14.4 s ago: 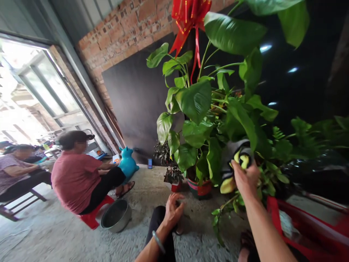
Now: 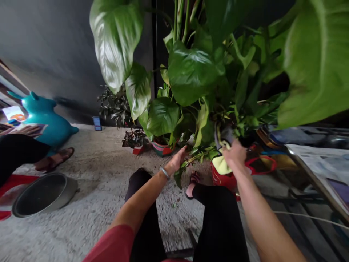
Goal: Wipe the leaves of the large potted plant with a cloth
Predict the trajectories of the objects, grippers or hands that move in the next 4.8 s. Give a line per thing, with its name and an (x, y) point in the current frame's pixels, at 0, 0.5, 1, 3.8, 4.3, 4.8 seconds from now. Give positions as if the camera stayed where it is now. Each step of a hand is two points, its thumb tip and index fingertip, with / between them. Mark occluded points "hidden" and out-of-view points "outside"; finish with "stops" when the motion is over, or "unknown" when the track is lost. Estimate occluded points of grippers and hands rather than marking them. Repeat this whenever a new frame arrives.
gray and yellow cloth: (224, 149) (210, 161) (223, 164) hidden (232, 192) (260, 194)
right hand: (224, 149)/(228, 143) (222, 161)/(224, 152) (227, 165)/(227, 157) unknown

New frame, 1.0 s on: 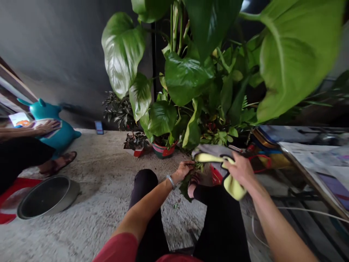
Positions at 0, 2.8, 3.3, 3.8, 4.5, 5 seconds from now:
gray and yellow cloth: (219, 162) hidden (227, 185) (249, 183) (214, 166) (201, 195)
left hand: (195, 165)/(194, 164) (189, 167)/(190, 167) (183, 169)/(189, 173) (186, 166)/(187, 162) (201, 163)/(196, 141) (214, 211)/(198, 182)

